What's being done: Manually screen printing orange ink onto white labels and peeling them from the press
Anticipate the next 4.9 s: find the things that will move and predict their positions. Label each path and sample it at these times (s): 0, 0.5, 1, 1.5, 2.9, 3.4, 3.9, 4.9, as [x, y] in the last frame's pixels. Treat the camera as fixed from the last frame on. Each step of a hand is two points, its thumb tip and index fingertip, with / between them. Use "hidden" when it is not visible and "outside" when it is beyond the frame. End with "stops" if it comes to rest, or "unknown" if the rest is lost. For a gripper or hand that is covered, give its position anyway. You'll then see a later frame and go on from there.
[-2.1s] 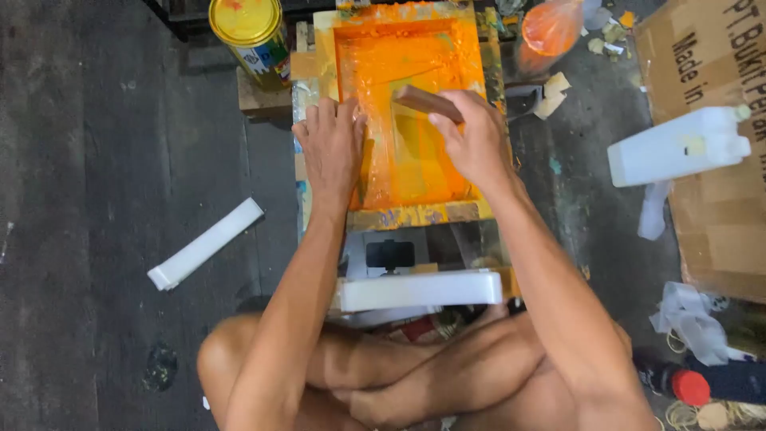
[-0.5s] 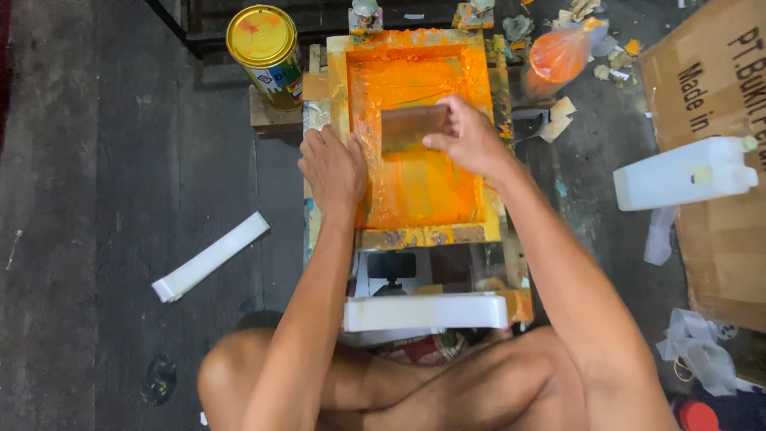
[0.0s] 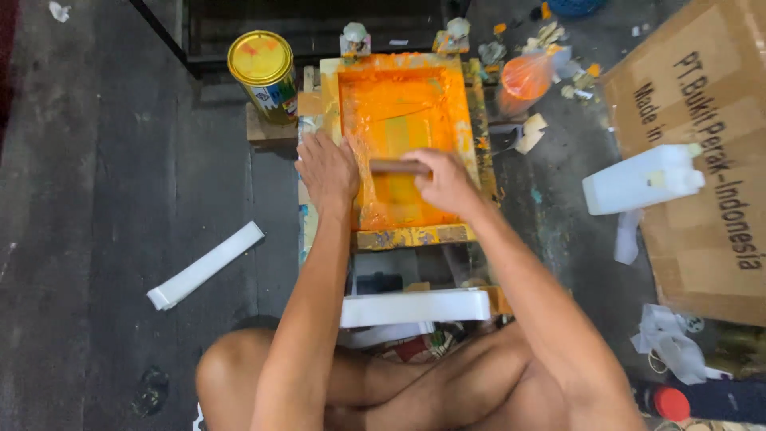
wooden squeegee: [397, 166] [423, 195] [420, 216] [404, 131] [418, 201] [419, 177] [406, 152] [409, 185]
left hand: [343, 137]/[326, 135] [350, 188]/[332, 181] [345, 182]/[328, 176] [344, 137]/[329, 108] [356, 201]/[345, 177] [351, 161]/[344, 133] [348, 141]/[345, 117] [352, 162]/[328, 146]
right hand: [422, 180]/[403, 160] [446, 204]/[428, 187] [431, 226]/[421, 209] [412, 141]/[409, 123] [429, 207]/[421, 192] [427, 185]/[421, 172] [415, 158]/[409, 147] [420, 199]/[415, 182]

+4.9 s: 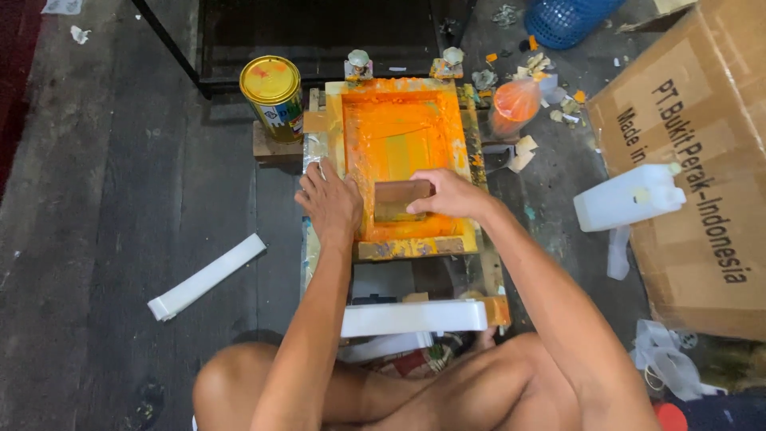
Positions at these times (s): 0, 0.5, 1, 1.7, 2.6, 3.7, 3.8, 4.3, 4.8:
wooden squeegee: [402, 199] [408, 157] [404, 227] [405, 193] [409, 219] [401, 170] [402, 180] [406, 224] [398, 177]
left hand: [349, 176]/[327, 161] [349, 158]/[332, 149] [345, 173]/[325, 162] [348, 165]/[335, 159] [345, 176]/[328, 171] [347, 167]/[331, 164] [345, 165]/[330, 161] [344, 182]/[328, 181] [345, 164]/[329, 161]
right hand: [412, 211]/[408, 196] [415, 165]/[412, 150] [418, 233]/[412, 222] [416, 208]/[412, 184] [417, 225]/[418, 211] [414, 180]/[409, 165] [414, 187]/[409, 174] [416, 233]/[412, 219] [407, 190]/[405, 164]

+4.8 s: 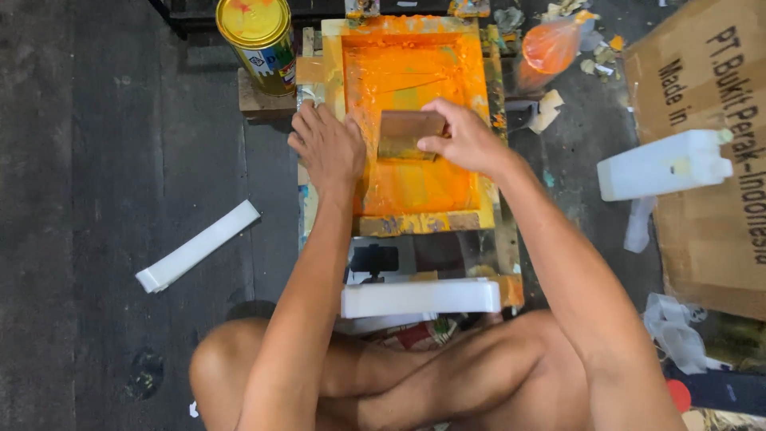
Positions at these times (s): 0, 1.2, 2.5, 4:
wooden squeegee: [410, 133] [433, 235] [437, 227] [442, 230]
left hand: [348, 115]/[328, 110] [349, 142]/[329, 139] [348, 135]/[331, 135] [351, 126]/[334, 125]
right hand: [422, 148]/[420, 117] [433, 198]/[430, 178] [430, 200]/[430, 182] [432, 200]/[428, 185]

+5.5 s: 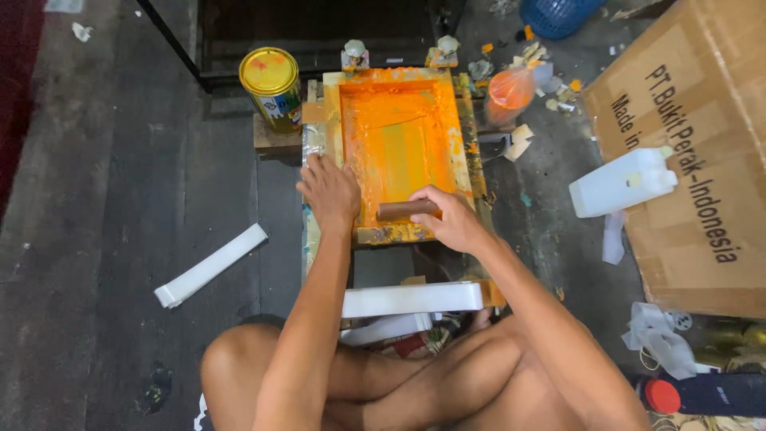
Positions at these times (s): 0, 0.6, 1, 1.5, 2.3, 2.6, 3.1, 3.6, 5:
wooden squeegee: [407, 211] [460, 168] stops
orange-inked screen printing frame: [397, 153] [397, 153] [400, 137] [406, 118] [404, 109] [403, 114] [403, 120] [399, 120] [399, 143]
white label strip: hidden hidden hidden [404, 198] [384, 203] [378, 230] [387, 227] [384, 246] [226, 259]
left hand: [346, 163]/[333, 164] [349, 178]/[333, 177] [371, 216]/[333, 198] [350, 173]/[325, 157] [343, 148]/[321, 142] [346, 165]/[321, 155] [352, 184]/[327, 162] [348, 181]/[319, 162] [215, 255]/[223, 260]
right hand: [416, 218]/[412, 203] [460, 190]/[479, 162] [467, 220]/[503, 193] [419, 252]/[408, 243] [403, 252]/[407, 243] [422, 267]/[416, 264] [418, 263]/[427, 245] [432, 254]/[430, 258] [228, 232]/[239, 198]

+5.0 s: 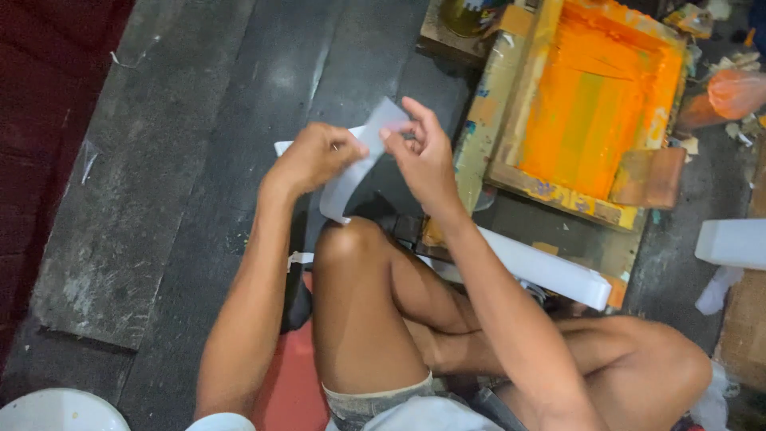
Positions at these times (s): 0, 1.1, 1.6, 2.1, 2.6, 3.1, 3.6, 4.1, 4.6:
white label strip: [359, 162] [339, 138] [341, 134] hidden hidden hidden hidden hidden hidden
white label strip: hidden hidden hidden hidden hidden [556, 279] [579, 285] [589, 278] [594, 302]
left hand: [356, 153]/[359, 162] [303, 148]/[267, 132] [298, 145]/[266, 131] [467, 198]/[470, 178] [514, 269]/[521, 258] [542, 267]/[543, 264] [550, 282]/[556, 261] [528, 258]/[531, 257] [600, 318]/[593, 306]
right hand: [385, 136]/[406, 103] [405, 129]/[402, 130] [406, 128]/[404, 124] [519, 203]/[518, 190] [559, 277]/[571, 266] [576, 277]/[607, 259] [623, 295]/[627, 285] [669, 301]/[674, 290] [613, 309]/[653, 275]

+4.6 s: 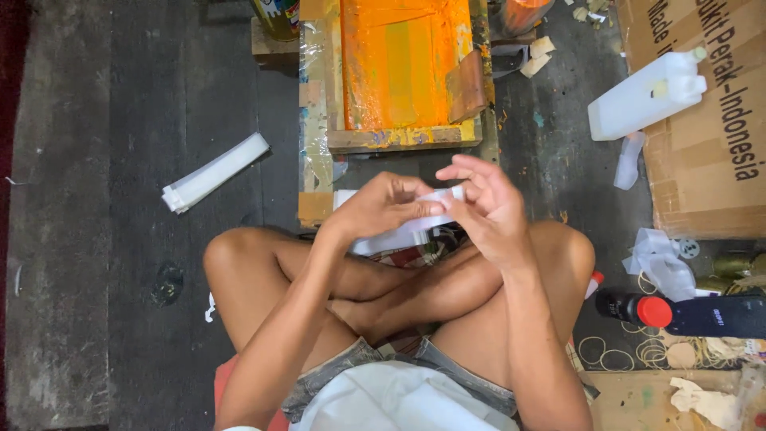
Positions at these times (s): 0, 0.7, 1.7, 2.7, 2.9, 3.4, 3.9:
white label strip: [429, 204] [410, 202] [412, 176] [408, 194] [408, 195] [428, 183] [444, 169]
left hand: [436, 215]/[439, 208] [353, 207]/[361, 198] [341, 183]/[357, 199] [342, 191]/[363, 174] [336, 189]/[355, 173] [357, 176]/[368, 181] [346, 159]/[323, 133]
right hand: [445, 202]/[457, 158] [472, 202]/[467, 192] [485, 192]/[480, 185] [452, 192]/[440, 178] [465, 196]/[461, 192] [505, 189]/[500, 190] [482, 207]/[481, 198]

